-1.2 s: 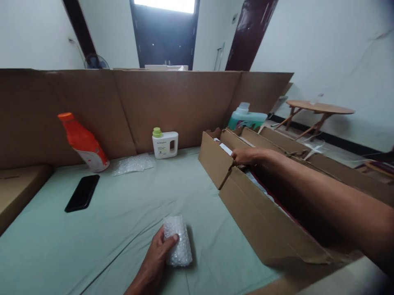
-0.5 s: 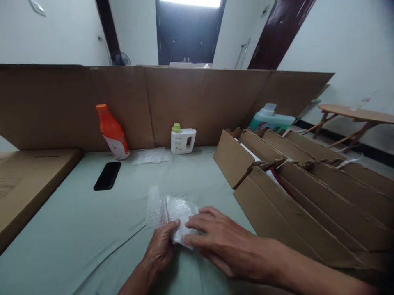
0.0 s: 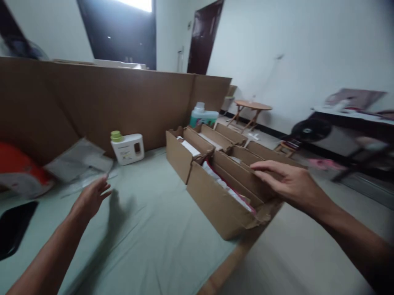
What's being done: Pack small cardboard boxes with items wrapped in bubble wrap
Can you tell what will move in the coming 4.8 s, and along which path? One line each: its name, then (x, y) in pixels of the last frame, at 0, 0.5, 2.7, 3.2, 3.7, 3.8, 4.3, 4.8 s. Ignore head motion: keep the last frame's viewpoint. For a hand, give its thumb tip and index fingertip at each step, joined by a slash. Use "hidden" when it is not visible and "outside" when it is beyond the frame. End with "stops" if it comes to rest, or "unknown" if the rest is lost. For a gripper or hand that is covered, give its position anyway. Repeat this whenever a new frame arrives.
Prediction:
rolled bubble wrap piece: (95, 162) (110, 166) hidden hidden hidden hidden hidden hidden
small bubble wrap piece: (71, 162) (83, 171) hidden hidden hidden hidden hidden hidden
left hand: (110, 173)/(110, 174) (146, 224)/(144, 213) (96, 198)/(97, 192) unknown
right hand: (257, 172)/(250, 171) (241, 167)/(232, 159) (159, 171)/(156, 167) (267, 169)/(265, 168) (259, 174)/(261, 176) (257, 171)/(260, 173) (242, 155)/(240, 152) unknown

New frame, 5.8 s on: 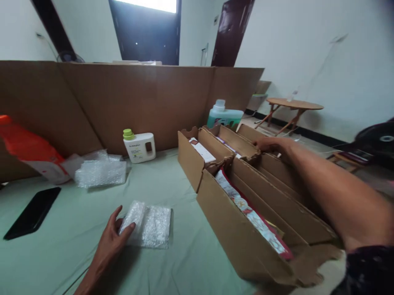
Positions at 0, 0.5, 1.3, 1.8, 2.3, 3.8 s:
long bubble wrap sheet: (147, 225) (149, 222) (151, 221) (80, 266) (55, 193) (93, 153)
folded white bubble wrap: hidden hidden (215, 93) (90, 152) (74, 155) (74, 155)
left hand: (132, 217)/(121, 205) (131, 218)/(124, 205) (142, 228)/(129, 204) (45, 277)/(73, 238) (26, 199)/(42, 181) outside

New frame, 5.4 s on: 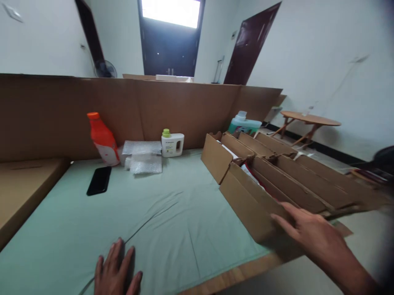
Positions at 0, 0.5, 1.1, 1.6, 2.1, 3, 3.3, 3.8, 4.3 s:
long bubble wrap sheet: (142, 147) (142, 147) (142, 147) (142, 147) (160, 159) (202, 187) (202, 187) (198, 191) (183, 239)
cardboard box with red and white pouch: (255, 201) (188, 221) (166, 198) (157, 184) (156, 185) (149, 186) (145, 180) (146, 175) (146, 175)
left hand: (133, 270)/(133, 250) (135, 274)/(121, 245) (136, 224)/(134, 210) (130, 210)/(129, 203) (130, 211)/(130, 208) (131, 213)/(127, 211) (132, 205)/(126, 204) (140, 230)/(140, 213) (160, 269)/(170, 254)
right hand: (272, 209)/(272, 204) (243, 258)/(230, 244) (187, 215)/(182, 207) (178, 163)/(173, 164) unknown

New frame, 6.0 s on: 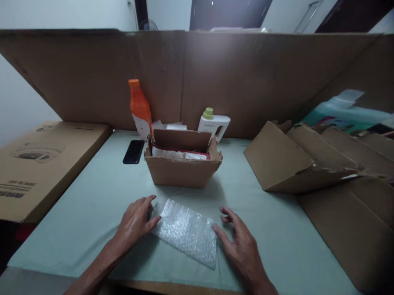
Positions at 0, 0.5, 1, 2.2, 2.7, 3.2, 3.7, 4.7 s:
long bubble wrap sheet: (185, 230) (182, 224) (182, 224) (176, 235) (178, 233) (178, 218) (179, 231) (228, 146)
cardboard box with red and white pouch: (182, 161) (186, 175) (183, 155) stops
left hand: (153, 211)/(154, 197) (163, 186)/(160, 172) unknown

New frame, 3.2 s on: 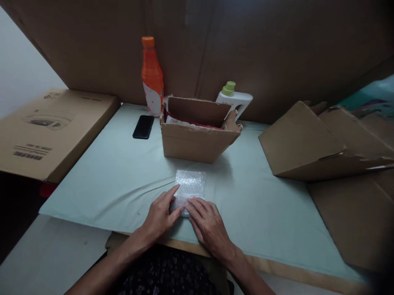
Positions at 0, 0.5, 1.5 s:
long bubble wrap sheet: (189, 192) (190, 202) (260, 119)
left hand: (179, 206)/(180, 187) (178, 203)/(183, 191) (178, 137)/(186, 120)
right hand: (193, 215)/(183, 205) (194, 205)/(193, 192) (268, 122)/(265, 117)

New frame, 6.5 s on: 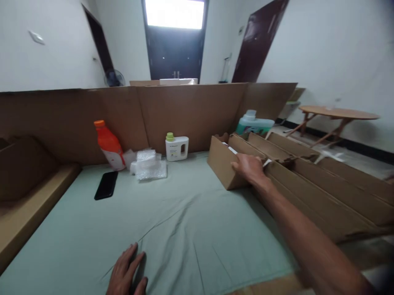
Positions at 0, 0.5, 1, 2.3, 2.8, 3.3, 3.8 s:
clear bubble wrap sheet: (151, 171) (151, 171) (151, 171) (151, 171) (151, 171) (212, 181) (219, 188)
cardboard box with white carton: (233, 162) (173, 207) (151, 201) (141, 189) (142, 177) stops
left hand: (137, 272)/(141, 255) (137, 254)/(123, 228) unknown
right hand: (230, 161)/(232, 159) (227, 213)/(219, 198) (182, 224)/(175, 207) unknown

